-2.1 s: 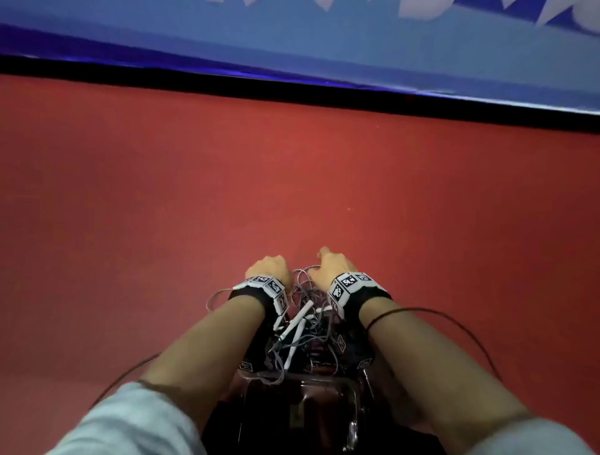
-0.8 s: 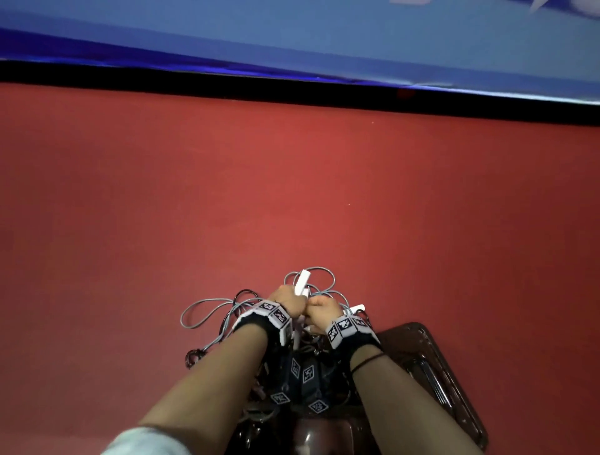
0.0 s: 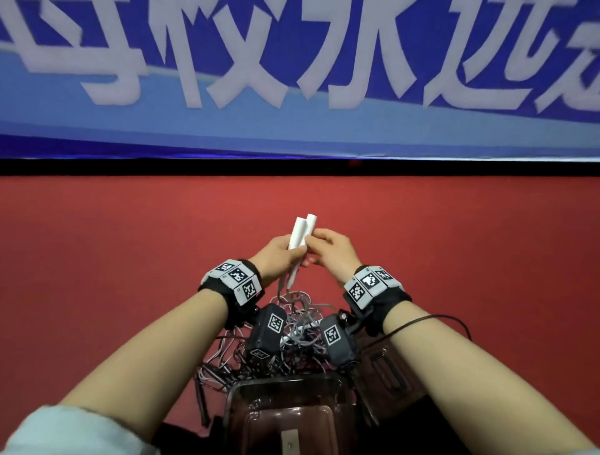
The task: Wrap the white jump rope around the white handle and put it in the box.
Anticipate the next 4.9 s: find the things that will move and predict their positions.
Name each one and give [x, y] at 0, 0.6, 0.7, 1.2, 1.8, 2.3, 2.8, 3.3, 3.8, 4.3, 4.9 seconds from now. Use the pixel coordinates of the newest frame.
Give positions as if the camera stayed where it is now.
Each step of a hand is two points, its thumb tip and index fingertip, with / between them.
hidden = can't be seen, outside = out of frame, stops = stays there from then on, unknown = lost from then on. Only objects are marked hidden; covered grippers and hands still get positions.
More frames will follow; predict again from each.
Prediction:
white-handled jump rope with grey cord: [299, 240] [254, 232] [256, 239] [270, 251] [269, 278] [244, 277] [226, 280] [276, 275] [280, 287] [267, 220] [267, 276]
left hand: [303, 249]/[310, 249] [258, 224]/[264, 225] [258, 231]/[266, 236] [271, 254]/[253, 244] [263, 252]/[279, 252] [213, 249]/[220, 242] [215, 247]/[221, 239] [261, 239]/[273, 238] [252, 254]/[258, 264] [235, 231]/[242, 229] [248, 234]/[243, 243]
right hand: [305, 240]/[303, 238] [281, 242]/[276, 250] [280, 240]/[276, 251] [291, 243]/[285, 260] [289, 283]/[295, 288] [332, 273]/[358, 299] [320, 249]/[317, 252] [267, 272]/[281, 284] [286, 266]/[285, 282] [273, 257]/[264, 266] [256, 242]/[277, 246]

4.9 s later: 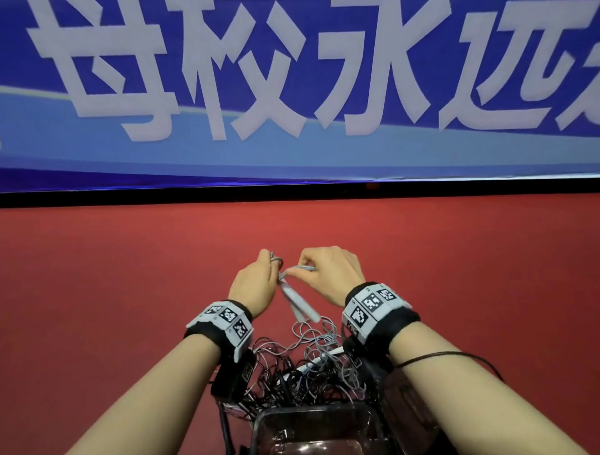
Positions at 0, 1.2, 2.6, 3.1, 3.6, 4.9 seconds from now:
white-handled jump rope with grey cord: [297, 299] [309, 252] [312, 245] [308, 255] [303, 251] [313, 250]
left hand: [276, 258]/[271, 267] [272, 262]/[286, 261] [295, 247]/[290, 266] [292, 283]/[298, 287] [296, 262]/[290, 272] [291, 242]/[306, 240]
right hand: [285, 266]/[305, 270] [290, 263]/[290, 287] [300, 256]/[310, 282] [293, 274]/[311, 294] [308, 280]/[316, 289] [333, 266]/[329, 280]

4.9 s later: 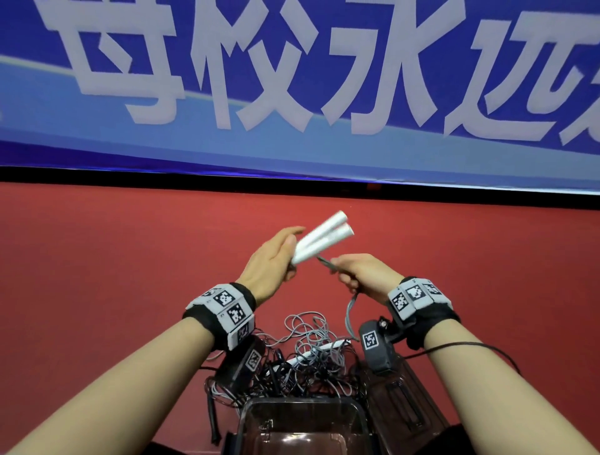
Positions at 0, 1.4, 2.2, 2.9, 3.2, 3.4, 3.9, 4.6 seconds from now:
white-handled jump rope with grey cord: [313, 244] [304, 286] [301, 239] [276, 260] [299, 275] [309, 290] [321, 273] [279, 238]
left hand: [293, 233]/[307, 234] [317, 288]/[277, 294] [284, 236]/[297, 248] [277, 251]/[256, 272] [294, 257]/[272, 283] [322, 283]/[283, 295] [312, 265]/[311, 280] [267, 231]/[270, 250]
right hand: [331, 261]/[327, 274] [310, 255]/[313, 258] [319, 248]/[307, 277] [294, 272]/[302, 280] [303, 256]/[313, 263] [307, 263]/[322, 254] [355, 224]/[327, 260] [312, 259]/[315, 275]

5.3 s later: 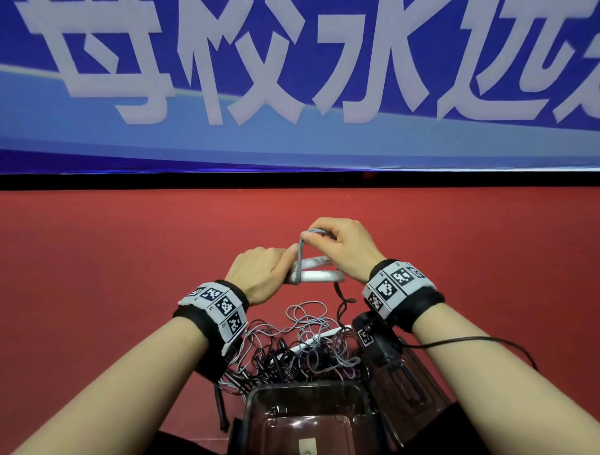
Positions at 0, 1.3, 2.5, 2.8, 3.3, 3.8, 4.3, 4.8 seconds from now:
white-handled jump rope with grey cord: [301, 272] [274, 233] [299, 276] [309, 265] [275, 234] [270, 253] [289, 268] [296, 271]
left hand: [298, 244]/[282, 277] [265, 216]/[274, 234] [314, 264]/[289, 282] [312, 249]/[313, 243] [266, 218]/[277, 233] [271, 237]/[259, 259] [311, 266]/[275, 277] [315, 269]/[291, 277]
right hand: [304, 231]/[306, 241] [299, 236]/[297, 263] [300, 242]/[306, 257] [322, 230]/[318, 248] [304, 245]/[294, 262] [289, 254]/[301, 268] [296, 241]/[307, 264] [306, 232]/[331, 253]

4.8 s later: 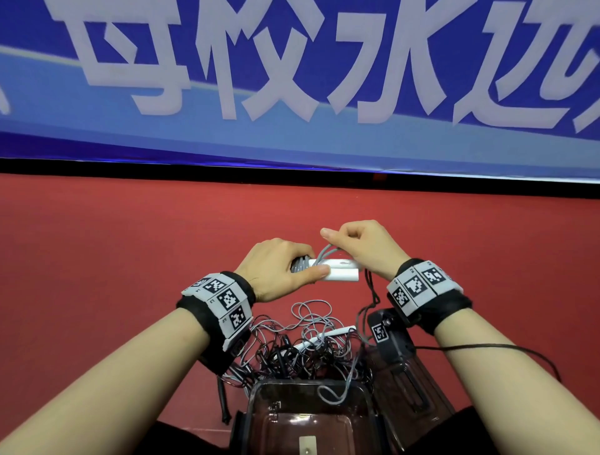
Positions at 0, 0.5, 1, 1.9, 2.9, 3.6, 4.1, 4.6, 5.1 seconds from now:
white-handled jump rope with grey cord: [310, 268] [317, 250] [286, 234] [304, 272] [296, 239] [282, 238] [297, 257] [308, 268] [306, 246]
left hand: [330, 267]/[304, 274] [319, 235]/[331, 226] [286, 223]/[287, 239] [329, 279]/[302, 276] [291, 226]/[302, 225] [287, 228]/[279, 238] [323, 260]/[288, 259] [323, 273]/[318, 268] [302, 231]/[314, 237]
right hand: [322, 230]/[345, 253] [330, 246]/[328, 260] [305, 253]/[304, 263] [310, 254]/[320, 258] [315, 238]/[310, 258] [308, 242]/[318, 256] [315, 230]/[320, 248] [318, 245]/[322, 259] [324, 237]/[322, 265]

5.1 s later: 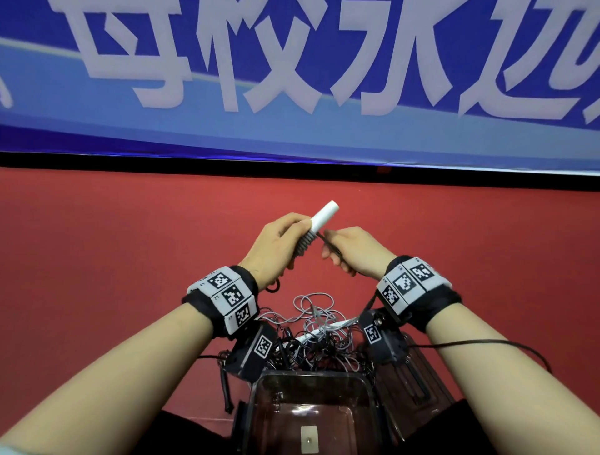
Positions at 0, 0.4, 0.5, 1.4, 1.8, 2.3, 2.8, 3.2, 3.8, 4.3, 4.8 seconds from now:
white-handled jump rope with grey cord: [307, 237] [281, 230] [283, 232] [299, 258] [299, 248] [270, 222] [278, 236] [291, 254] [307, 258] [296, 237] [289, 230]
left hand: [303, 223]/[315, 228] [288, 217]/[291, 218] [290, 223]/[290, 224] [328, 265]/[307, 258] [319, 249]/[316, 230] [287, 211]/[281, 216] [293, 227]/[279, 239] [319, 255]/[282, 260] [329, 255]/[327, 253] [311, 229]/[320, 224] [303, 222]/[300, 215]
right hand: [325, 229]/[323, 257] [317, 229]/[324, 249] [308, 234]/[317, 251] [320, 225]/[320, 242] [322, 238]/[316, 249] [313, 242]/[302, 248] [304, 230]/[309, 246] [308, 233]/[313, 251] [327, 235]/[335, 251] [324, 229]/[323, 252] [304, 247]/[294, 229]

